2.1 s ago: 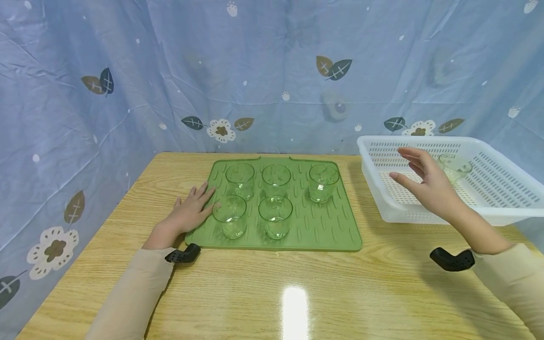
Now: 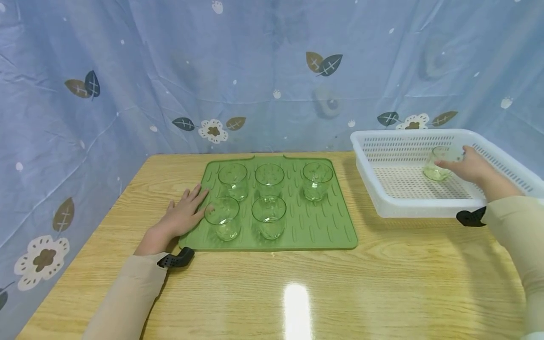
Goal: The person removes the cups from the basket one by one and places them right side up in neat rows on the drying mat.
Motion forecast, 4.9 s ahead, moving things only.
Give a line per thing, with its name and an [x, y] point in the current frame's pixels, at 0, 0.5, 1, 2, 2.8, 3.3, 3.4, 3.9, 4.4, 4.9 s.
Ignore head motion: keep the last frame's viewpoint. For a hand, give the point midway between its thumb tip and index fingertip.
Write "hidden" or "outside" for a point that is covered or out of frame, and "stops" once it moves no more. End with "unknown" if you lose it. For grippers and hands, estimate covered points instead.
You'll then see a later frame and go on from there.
clear green glass cup: [442, 164] [442, 164] [440, 165] [444, 153] [442, 149] [432, 151] [429, 151] [409, 157] [390, 165] [366, 168]

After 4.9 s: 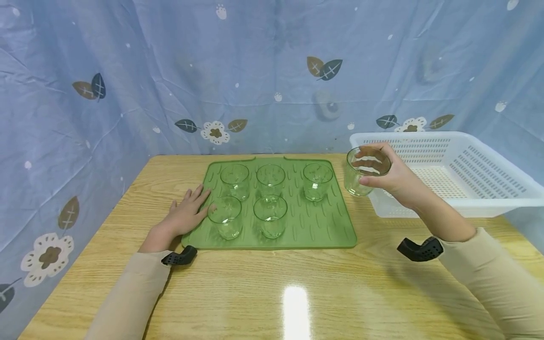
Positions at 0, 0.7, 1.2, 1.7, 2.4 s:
clear green glass cup: [365, 171] [335, 190] [326, 205] [324, 212] hidden
right hand: [360, 164] [329, 188] [321, 203] [319, 209] unknown

